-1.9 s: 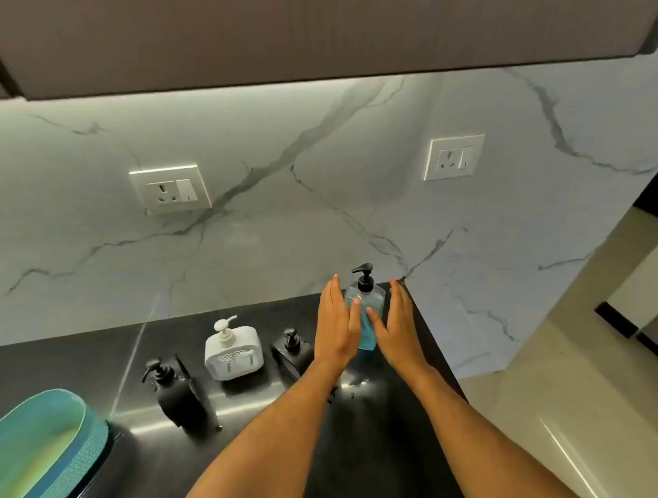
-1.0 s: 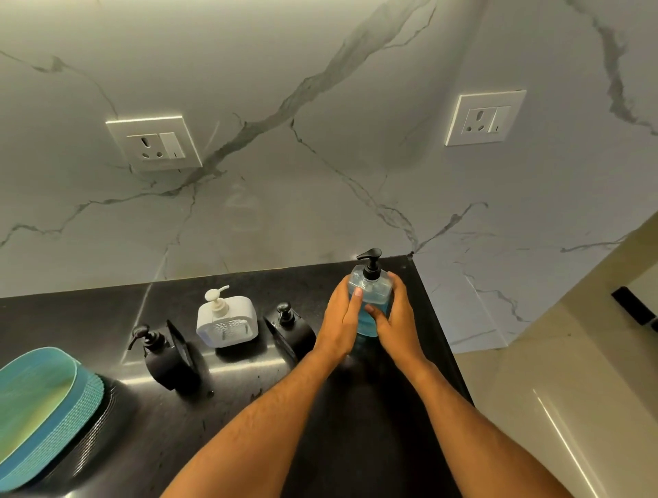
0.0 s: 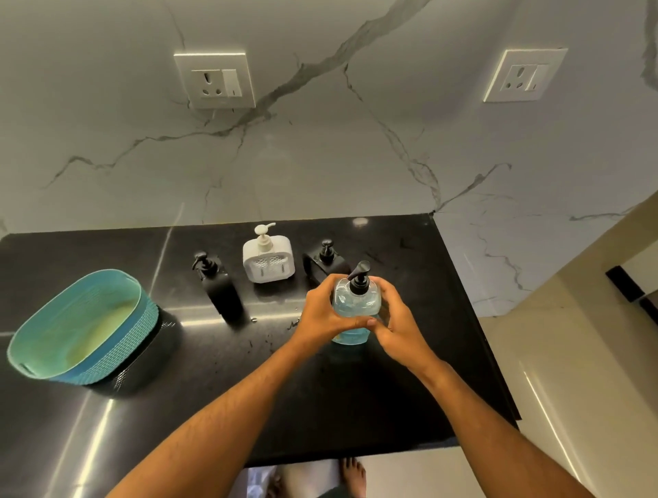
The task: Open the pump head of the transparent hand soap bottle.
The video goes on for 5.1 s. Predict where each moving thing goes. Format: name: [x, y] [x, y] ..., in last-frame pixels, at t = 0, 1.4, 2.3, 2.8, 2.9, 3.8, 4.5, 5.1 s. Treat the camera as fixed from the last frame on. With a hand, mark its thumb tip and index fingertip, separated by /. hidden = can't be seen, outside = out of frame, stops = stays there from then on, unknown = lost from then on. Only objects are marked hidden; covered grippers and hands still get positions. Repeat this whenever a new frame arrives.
black pump head with long white tube: [359, 280] [351, 282] [351, 278] [351, 280] [353, 280] [354, 280] [364, 250] [387, 228]
left hand: [375, 318]/[355, 279] [368, 320]/[345, 287] stops
right hand: [362, 320]/[365, 280] [338, 297]/[346, 267] [339, 295]/[350, 241] [333, 295]/[350, 259] [338, 292]/[351, 268] [339, 292]/[351, 272] [346, 268]/[367, 235] [364, 242]/[392, 214]

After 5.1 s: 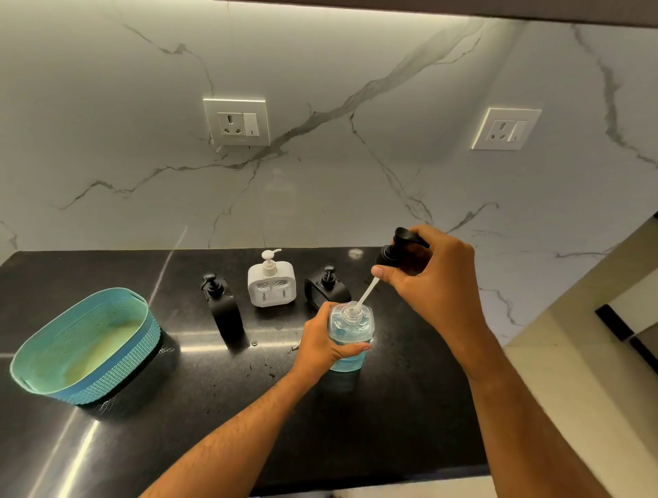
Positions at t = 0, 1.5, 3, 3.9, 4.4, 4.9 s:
transparent bottle of blue soap: [350, 337] [362, 327] [389, 289] stops
black pump head with long white tube: [391, 254] [477, 248] [450, 314] [435, 322] stops
left hand: [372, 343]/[348, 308] [384, 332]/[363, 300] [409, 291]/[387, 268] [410, 293]/[388, 265] [409, 293]/[388, 266] [407, 298]/[378, 265]
right hand: [370, 265]/[395, 242] [435, 253]/[461, 235] [420, 339]/[435, 332] [409, 345]/[424, 334] [411, 345]/[422, 334] [414, 340]/[440, 327]

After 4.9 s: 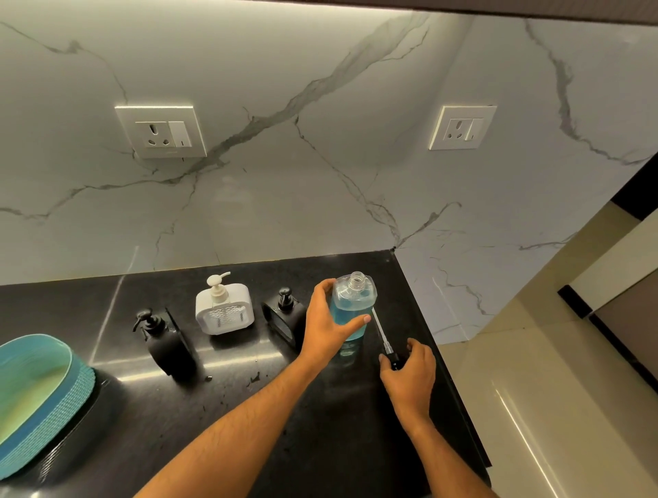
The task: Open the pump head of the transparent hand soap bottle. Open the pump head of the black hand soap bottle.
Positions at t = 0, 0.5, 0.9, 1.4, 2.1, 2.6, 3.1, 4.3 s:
transparent bottle of blue soap: [352, 306] [337, 313] stops
black soap bottle: [286, 317] [286, 317] [286, 317] [285, 317] [275, 340] [258, 381] [261, 388] [256, 383]
black pump head with short tube: [286, 300] [286, 300] [286, 300] [286, 298] [271, 323] [268, 368] [271, 377] [264, 369]
left hand: [370, 318]/[338, 283] [340, 345]/[311, 307] [286, 344]/[257, 315] [287, 328]/[259, 298] [284, 351]/[264, 316] [275, 394]/[249, 374] [283, 402]/[256, 378] [279, 392]/[251, 375]
right hand: [382, 357]/[408, 341] [339, 353]/[362, 328] [288, 351]/[309, 317] [292, 333]/[311, 302] [288, 356]/[296, 325] [249, 375]/[275, 360] [266, 392]/[260, 353] [252, 374]/[267, 352]

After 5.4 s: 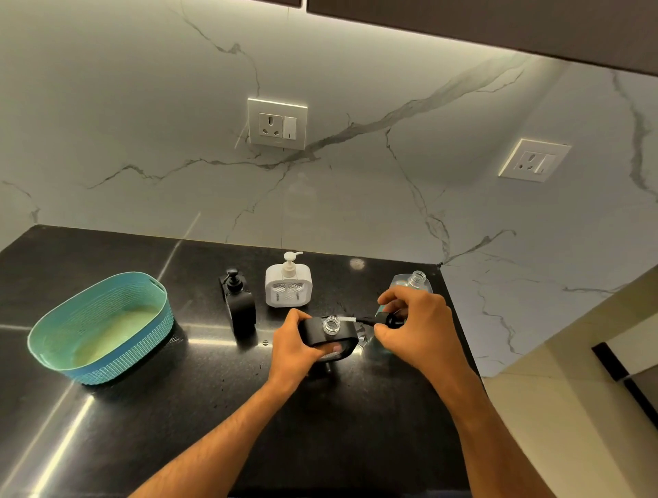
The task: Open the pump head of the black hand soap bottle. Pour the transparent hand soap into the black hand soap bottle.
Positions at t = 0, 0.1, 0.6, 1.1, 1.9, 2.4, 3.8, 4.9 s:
transparent bottle of blue soap: [407, 290] [407, 290] [407, 290] [407, 290] [407, 290] [407, 290] [407, 304] [403, 308]
black soap bottle: [329, 338] [328, 336] [328, 346] [327, 357] [325, 359] [325, 360] [328, 345] [312, 326]
black pump head with short tube: [390, 321] [387, 323] [377, 364] [369, 381] [369, 380] [367, 387] stops
left hand: [340, 351]/[315, 326] [340, 350]/[314, 323] [338, 362]/[315, 333] [334, 373]/[314, 344] [332, 375]/[317, 348] [323, 375]/[317, 346] [338, 363]/[323, 336] [326, 340]/[307, 315]
right hand: [374, 325]/[379, 302] [377, 328]/[380, 306] [368, 367]/[376, 362] [358, 389]/[369, 378] [358, 384]/[371, 375] [377, 362]/[391, 354] [386, 321]/[412, 297] [384, 316]/[407, 299]

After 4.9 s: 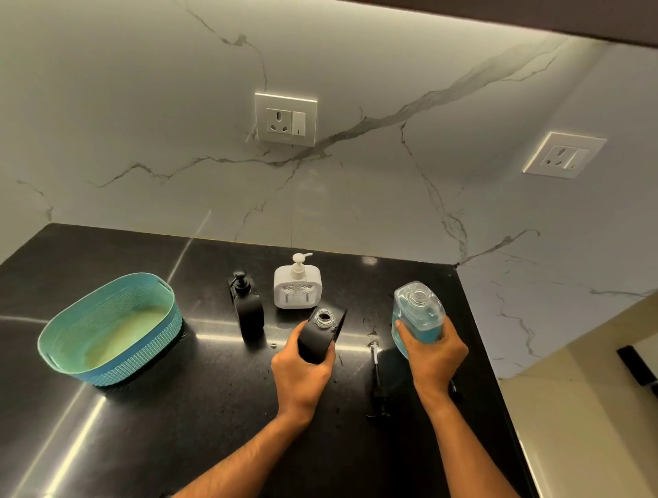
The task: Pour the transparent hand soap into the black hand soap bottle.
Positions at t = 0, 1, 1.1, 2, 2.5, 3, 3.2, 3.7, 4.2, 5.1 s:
transparent bottle of blue soap: [417, 319] [384, 323] [384, 323] [388, 318] [391, 316] [393, 310] [394, 309] [395, 306] stops
black soap bottle: [321, 333] [326, 328] [327, 327] [330, 324] [329, 322] [329, 318] stops
left hand: [335, 347]/[315, 321] [340, 350]/[310, 309] [340, 349]/[311, 308] [346, 343]/[315, 305] [344, 341]/[314, 305] [344, 336]/[313, 299] stops
right hand: [397, 323]/[422, 305] [368, 335]/[396, 307] [367, 338]/[394, 306] [370, 334]/[396, 299] [375, 331]/[396, 296] [377, 323]/[397, 290] stops

